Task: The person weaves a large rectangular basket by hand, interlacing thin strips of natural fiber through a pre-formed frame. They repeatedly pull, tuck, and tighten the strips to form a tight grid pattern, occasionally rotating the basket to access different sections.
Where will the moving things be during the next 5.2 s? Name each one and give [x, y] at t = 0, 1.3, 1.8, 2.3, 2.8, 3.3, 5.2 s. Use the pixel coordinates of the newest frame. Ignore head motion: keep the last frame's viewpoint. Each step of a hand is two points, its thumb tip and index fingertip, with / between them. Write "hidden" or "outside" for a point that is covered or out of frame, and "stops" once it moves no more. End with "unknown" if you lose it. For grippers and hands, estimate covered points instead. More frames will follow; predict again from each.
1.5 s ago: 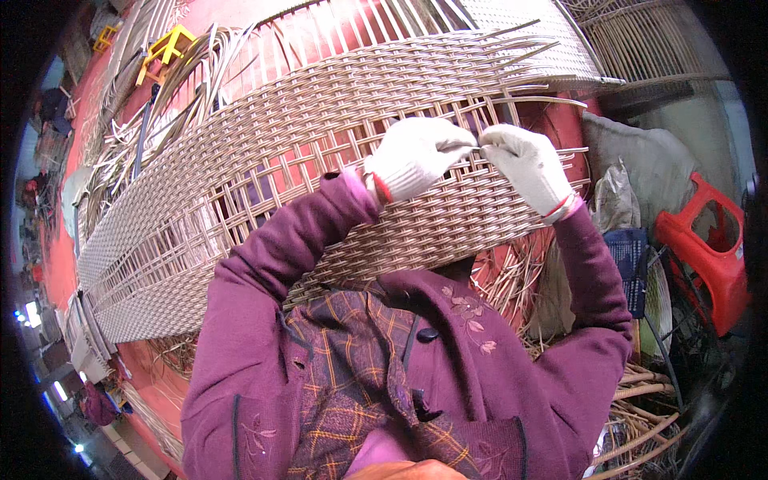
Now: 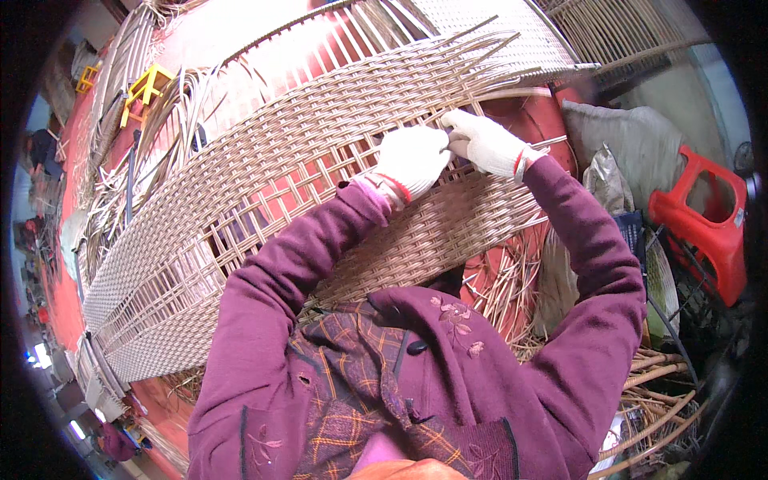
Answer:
large woven wicker panel: [306, 186] [298, 196] [297, 186] [255, 215] [254, 215] [256, 219] [325, 192]
thin tan weaving strip: [450, 134] [445, 135] [509, 121] [491, 108] [481, 102] [496, 109] [480, 123]
left hand: [446, 152]/[436, 152] [410, 226]/[416, 215] [500, 134]/[506, 126] [485, 121]/[484, 121] [466, 113]/[464, 110] [487, 117]/[481, 118] [384, 252]/[392, 238]
right hand: [451, 146]/[443, 132] [480, 120]/[487, 123] [520, 126]/[524, 112] [496, 113]/[498, 113] [500, 109]/[499, 111] [496, 112]/[485, 110] [504, 110]/[496, 108]

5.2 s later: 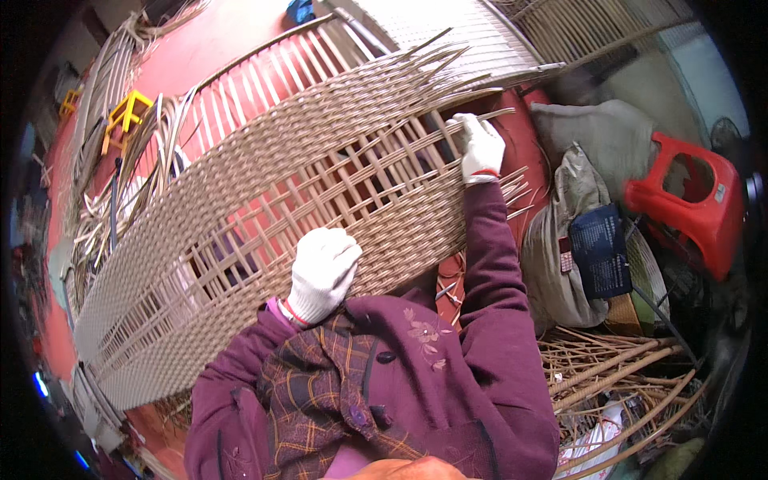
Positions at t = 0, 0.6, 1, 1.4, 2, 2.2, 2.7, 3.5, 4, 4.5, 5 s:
large woven wicker panel: [294, 210] [228, 252] [212, 275] [188, 280] [187, 280] [201, 274] [197, 277] [237, 257] [262, 236] [278, 224] [284, 218]
thin tan weaving strip: [442, 132] [463, 148] [461, 131] hidden hidden hidden hidden hidden hidden hidden hidden
left hand: [354, 264]/[359, 250] [212, 295]/[209, 291] [154, 322]/[153, 322] [166, 325]/[166, 324] [170, 306]/[168, 309] [187, 308]/[181, 311] [209, 303]/[195, 291] [289, 267]/[278, 248] [333, 251]/[326, 225] [393, 241]/[387, 218] [400, 222]/[386, 194]
right hand: [464, 117]/[457, 116] [480, 114]/[476, 115] [480, 111]/[480, 112] [371, 158]/[369, 151] [354, 170]/[348, 163] [298, 229]/[288, 225] [231, 303]/[210, 285] [307, 265]/[285, 238] [354, 251]/[345, 220] [403, 227]/[400, 195] [412, 213]/[413, 181]

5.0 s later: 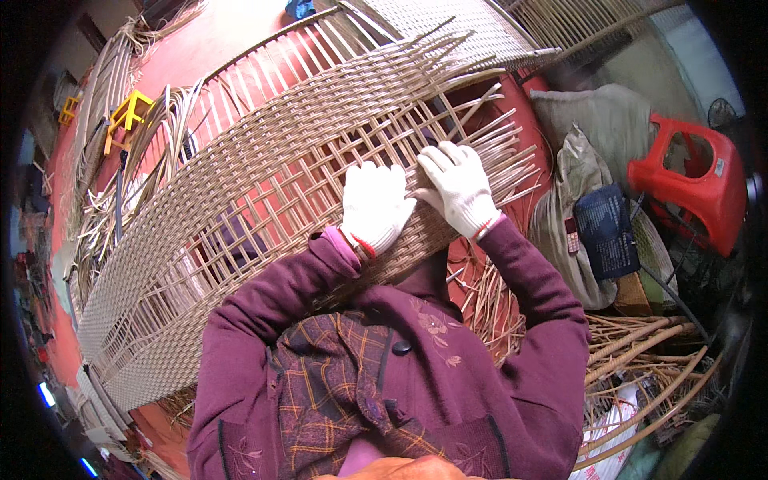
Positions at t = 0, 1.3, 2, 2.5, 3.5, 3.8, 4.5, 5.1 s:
large woven wicker panel: [294, 198] [239, 246] [200, 270] [208, 274] [213, 283] [197, 291] [179, 276] [143, 322]
left hand: [410, 200]/[396, 172] [293, 259]/[285, 242] [187, 273]/[182, 264] [175, 301]/[164, 297] [184, 293]/[190, 307] [189, 292]/[188, 298] [206, 257]/[212, 258] [156, 337]/[149, 332]
right hand: [422, 191]/[422, 158] [350, 209]/[349, 203] [245, 292]/[230, 286] [283, 216]/[271, 203] [278, 286]/[267, 272] [268, 265]/[265, 263] [332, 162]/[339, 153] [178, 327]/[160, 320]

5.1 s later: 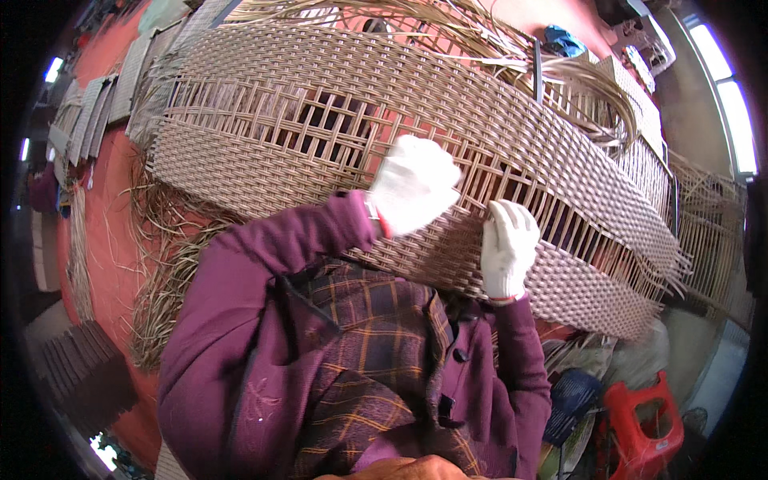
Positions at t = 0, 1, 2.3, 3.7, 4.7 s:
large woven wicker panel: [438, 162] [377, 137] [305, 123] [280, 118] [284, 114]
left hand: [451, 196]/[446, 182] [330, 179]/[327, 155] [252, 158]/[247, 142] [169, 119]/[170, 117] [168, 105]/[168, 104]
right hand: [490, 222]/[495, 202] [385, 184]/[383, 165] [240, 119]/[244, 111] [209, 114]/[201, 107] [210, 121]/[204, 116]

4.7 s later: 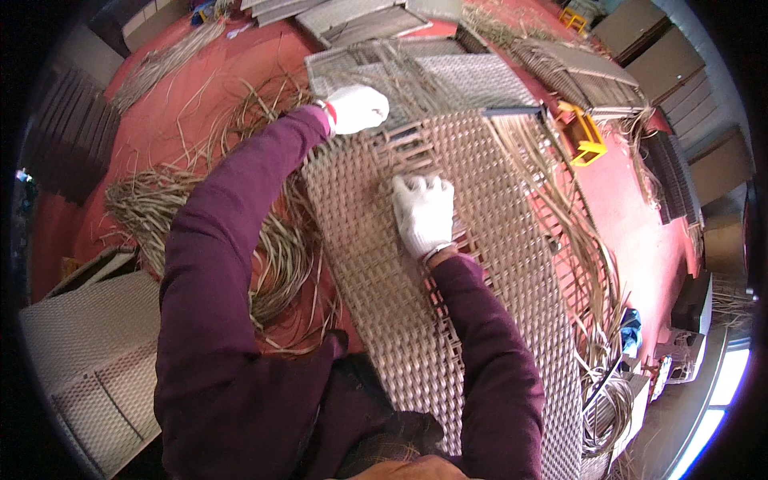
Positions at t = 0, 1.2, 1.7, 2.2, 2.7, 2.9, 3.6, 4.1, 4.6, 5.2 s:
large woven wicker panel: [456, 270] [451, 272] [449, 271] [451, 274] [450, 271] [452, 268] [457, 274] [465, 291] [478, 333] [492, 350]
left hand: [380, 121]/[378, 116] [398, 110]/[394, 108] [372, 131]/[366, 125] [372, 125]/[377, 118] [365, 112]/[361, 111] [383, 91]/[382, 89] [370, 113]/[358, 115] [408, 170]/[400, 165] [436, 182]/[435, 172] [472, 288]/[472, 285]
right hand: [401, 197]/[400, 183] [396, 196]/[401, 176] [396, 196]/[401, 176] [395, 196]/[402, 176] [396, 197]/[401, 176] [395, 197]/[401, 176] [397, 197]/[399, 176] [489, 192]/[519, 170] [512, 240]/[529, 219] [455, 392]/[474, 366]

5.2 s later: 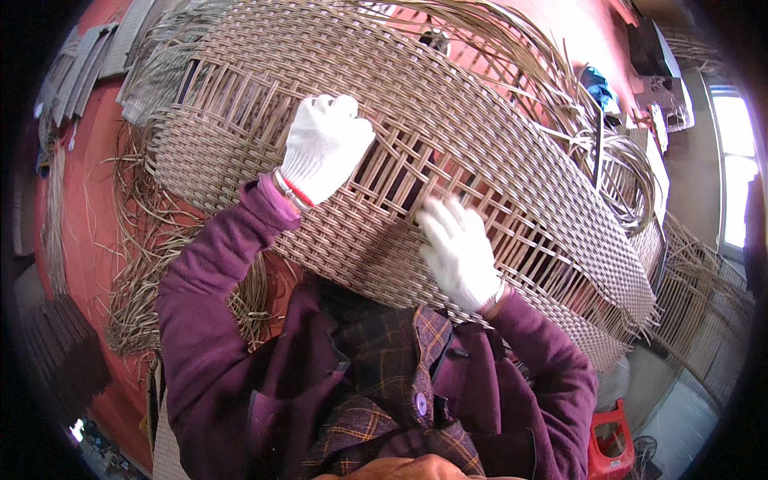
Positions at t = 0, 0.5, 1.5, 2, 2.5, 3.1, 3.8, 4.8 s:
large woven wicker panel: [432, 180] [442, 199] [461, 217] [464, 213] [444, 187] [408, 134] [420, 117] [408, 143]
bunch of long tan fiber strips: hidden hidden hidden hidden hidden hidden [254, 250] [211, 286]
left hand: [360, 135]/[356, 133] [405, 158]/[401, 155] [478, 246]/[471, 230] [457, 277]/[463, 249] [392, 237]/[391, 195] [307, 169]/[285, 141] [271, 261]/[261, 258] [250, 323]/[255, 306]
right hand: [430, 248]/[425, 211] [460, 252]/[465, 238] [472, 293]/[496, 263] [519, 297]/[536, 282] [487, 279]/[496, 262] [436, 232]/[437, 210] [460, 232]/[458, 208] [270, 344]/[224, 288]

